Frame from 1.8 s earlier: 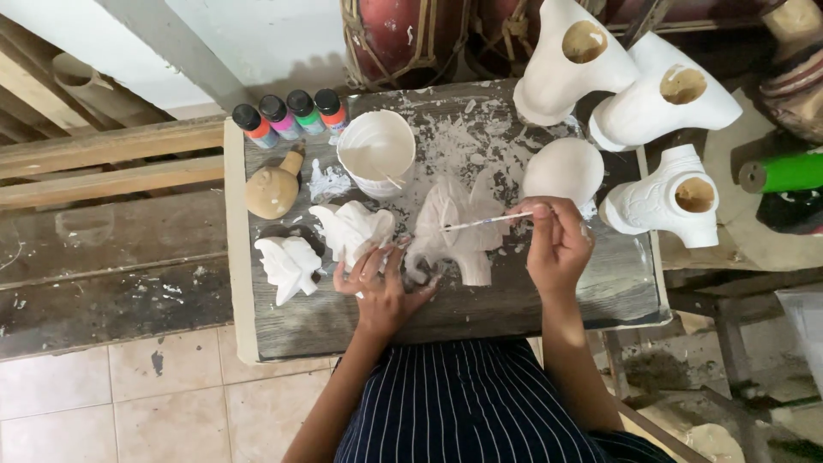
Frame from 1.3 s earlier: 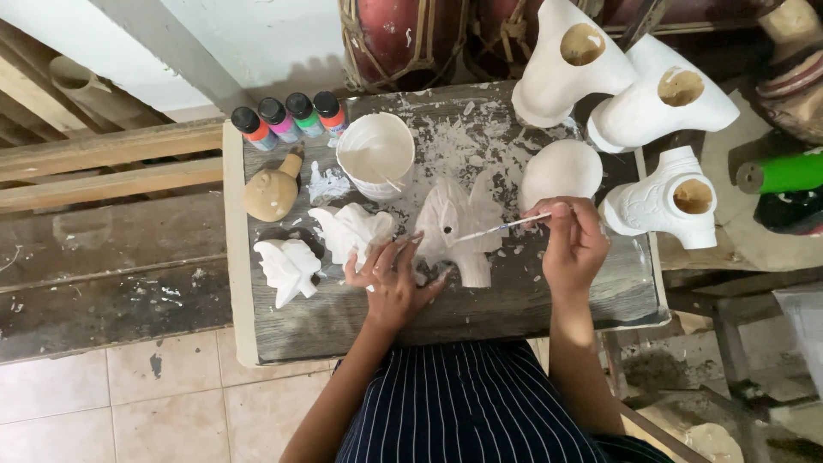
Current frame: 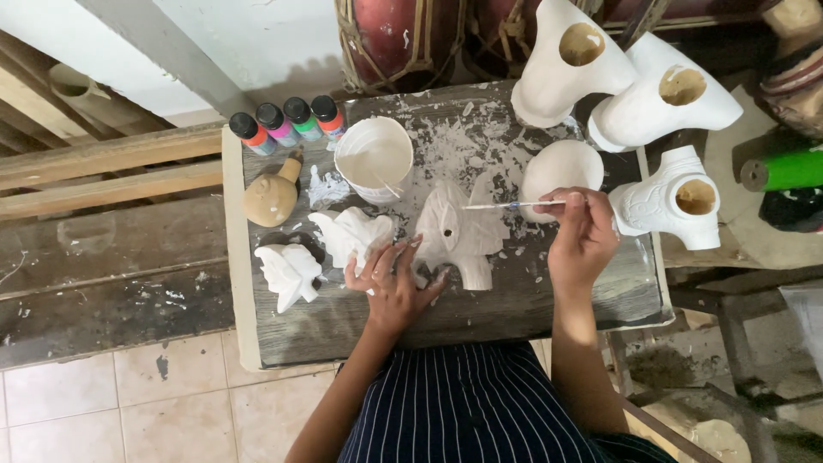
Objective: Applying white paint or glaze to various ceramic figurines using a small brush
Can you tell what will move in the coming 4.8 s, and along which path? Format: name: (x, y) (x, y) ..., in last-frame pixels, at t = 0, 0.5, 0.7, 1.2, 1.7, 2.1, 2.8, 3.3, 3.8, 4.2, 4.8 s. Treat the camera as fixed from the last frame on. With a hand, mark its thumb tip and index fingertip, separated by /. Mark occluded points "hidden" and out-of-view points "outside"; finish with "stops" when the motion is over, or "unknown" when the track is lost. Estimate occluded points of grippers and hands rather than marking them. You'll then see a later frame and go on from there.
small thin paintbrush: (514, 205) (520, 226) (519, 207) (524, 224) (528, 211) (528, 221) (537, 216) (541, 217) (548, 213) (552, 215) (538, 225)
left hand: (449, 269)/(417, 241) (449, 270)/(417, 240) (448, 267)/(415, 240) (447, 266)/(416, 243) (451, 265)/(416, 239) (451, 265)/(416, 239) (452, 267)/(417, 241) (453, 266)/(416, 242) (452, 267)/(418, 240) (451, 266)/(418, 238) (462, 284)/(424, 242)
right hand: (581, 194)/(558, 204) (583, 199)/(563, 209) (586, 194)/(565, 201) (591, 198)/(575, 208) (600, 194)/(577, 202) (599, 194)/(580, 204) (610, 192)/(586, 204) (614, 188)/(590, 202) (622, 192)/(597, 201) (627, 191)/(602, 204) (602, 191)/(580, 207)

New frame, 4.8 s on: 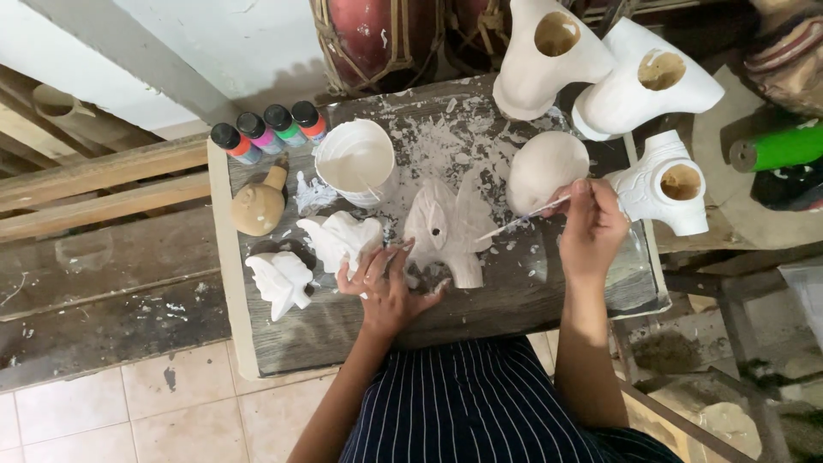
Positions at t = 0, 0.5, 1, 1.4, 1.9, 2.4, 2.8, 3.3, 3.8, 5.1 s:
small thin paintbrush: (523, 219) (515, 213) (514, 237) (520, 252) (528, 248) (530, 246) (530, 252) (520, 265) (510, 254) (502, 237)
left hand: (451, 282)/(411, 243) (456, 287)/(422, 252) (453, 291)/(422, 255) (461, 298)/(424, 257) stops
right hand: (585, 181)/(565, 198) (584, 196)/(560, 206) (569, 210)/(549, 225) (576, 222)/(556, 237) (591, 225)/(569, 237) (596, 224)/(574, 236) (589, 223)/(568, 237) (571, 224)/(557, 242) (560, 227)/(543, 243) (559, 202)/(541, 217)

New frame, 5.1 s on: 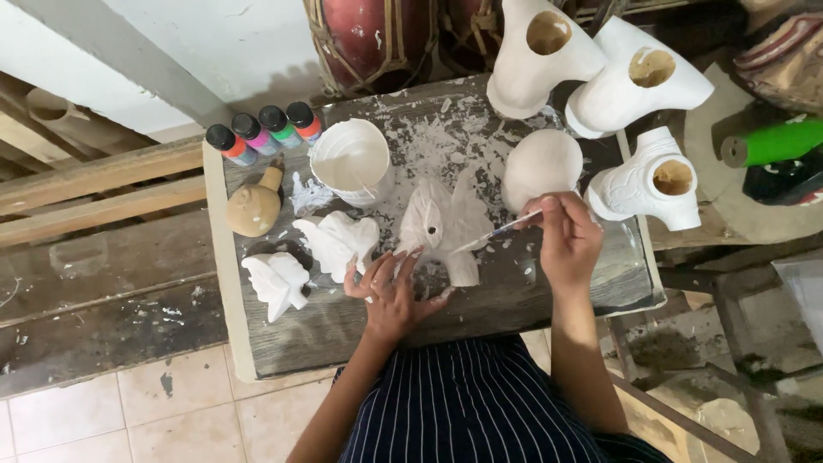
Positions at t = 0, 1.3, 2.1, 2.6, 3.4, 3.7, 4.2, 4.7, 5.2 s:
small thin paintbrush: (496, 233) (504, 223) (514, 206) (520, 196) (524, 220) (526, 223) (537, 218) (540, 222) (532, 212)
right hand: (552, 197)/(535, 212) (562, 189)/(544, 203) (583, 182)/(565, 191) (590, 182)/(568, 191) (591, 191)/(573, 202) (600, 200)/(579, 208) (609, 207)/(587, 212) (614, 208)/(588, 215) (606, 203)/(580, 209)

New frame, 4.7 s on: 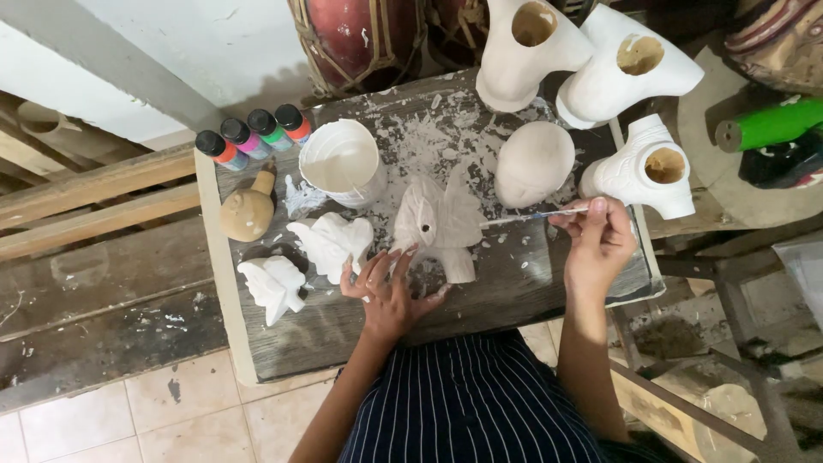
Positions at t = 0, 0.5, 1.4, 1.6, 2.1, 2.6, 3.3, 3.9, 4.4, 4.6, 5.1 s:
small thin paintbrush: (532, 217) (524, 207) (480, 189) (476, 187) (462, 166) (460, 171) (475, 169) (470, 165) (456, 160) (451, 166) (435, 164)
right hand: (606, 200)/(581, 209) (598, 196)/(572, 203) (542, 158)/(522, 171) (534, 151)/(515, 166) (513, 142)/(496, 154) (505, 140)/(489, 153) (528, 130)/(511, 144) (515, 126)/(500, 143) (500, 117)/(484, 132) (490, 120)/(476, 138) (470, 127)/(461, 143)

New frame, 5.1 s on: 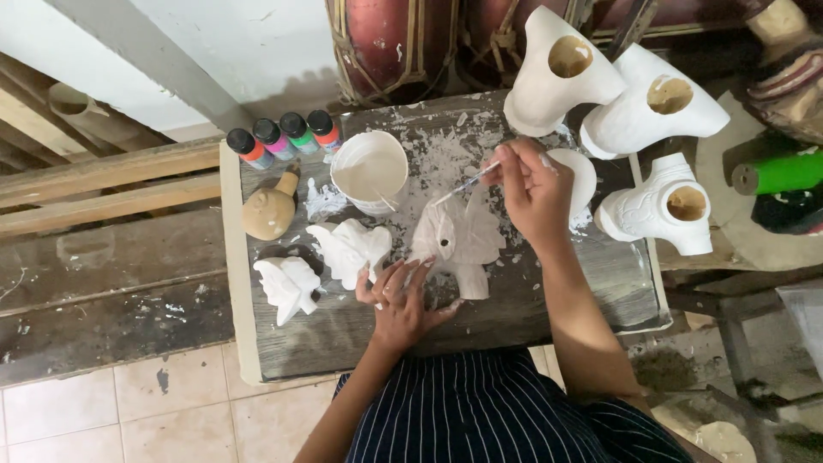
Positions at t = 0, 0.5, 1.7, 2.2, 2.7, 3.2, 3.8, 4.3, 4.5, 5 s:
small thin paintbrush: (468, 183) (469, 201) (464, 190) (464, 209) (473, 186) (467, 190) (472, 185) (470, 191) (474, 189) (479, 176)
left hand: (467, 309)/(431, 262) (466, 310)/(430, 262) (464, 302)/(428, 261) (460, 293)/(423, 258) stops
right hand: (506, 150)/(494, 164) (508, 163)/(497, 179) (510, 162)/(495, 174) (497, 168)/(488, 185) (517, 149)/(501, 167) (510, 151)/(493, 169) (515, 149)/(499, 165) (507, 152)/(494, 167) (516, 147)/(503, 164) (530, 137)/(513, 155)

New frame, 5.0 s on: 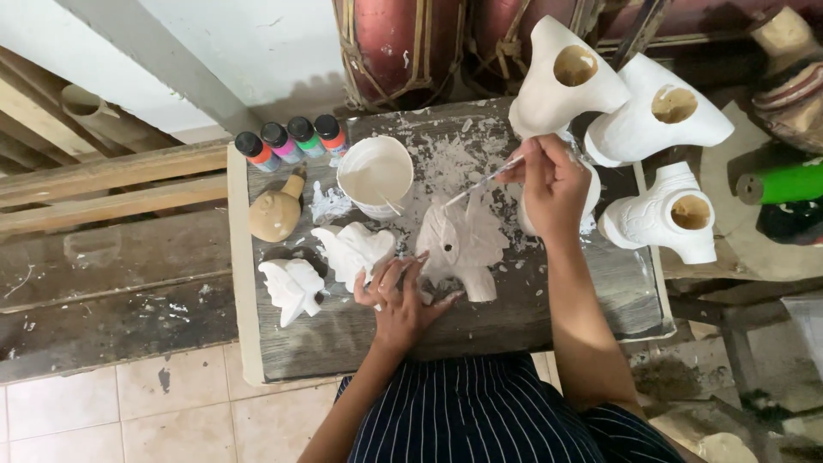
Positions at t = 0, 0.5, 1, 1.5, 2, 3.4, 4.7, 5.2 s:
small thin paintbrush: (484, 181) (481, 173) (492, 190) (496, 231) (490, 238) (510, 225) (494, 217) (502, 237)
left hand: (460, 292)/(423, 258) (460, 290)/(424, 256) (461, 292)/(423, 258) (460, 294)/(425, 257) (459, 285)/(422, 253) (478, 309)/(442, 261) stops
right hand: (535, 143)/(517, 161) (532, 145)/(515, 157) (541, 168)/(523, 175) (537, 208)/(522, 217) (532, 223)/(517, 229) (560, 224)/(540, 223) (551, 208)/(530, 216) (556, 208)/(533, 220)

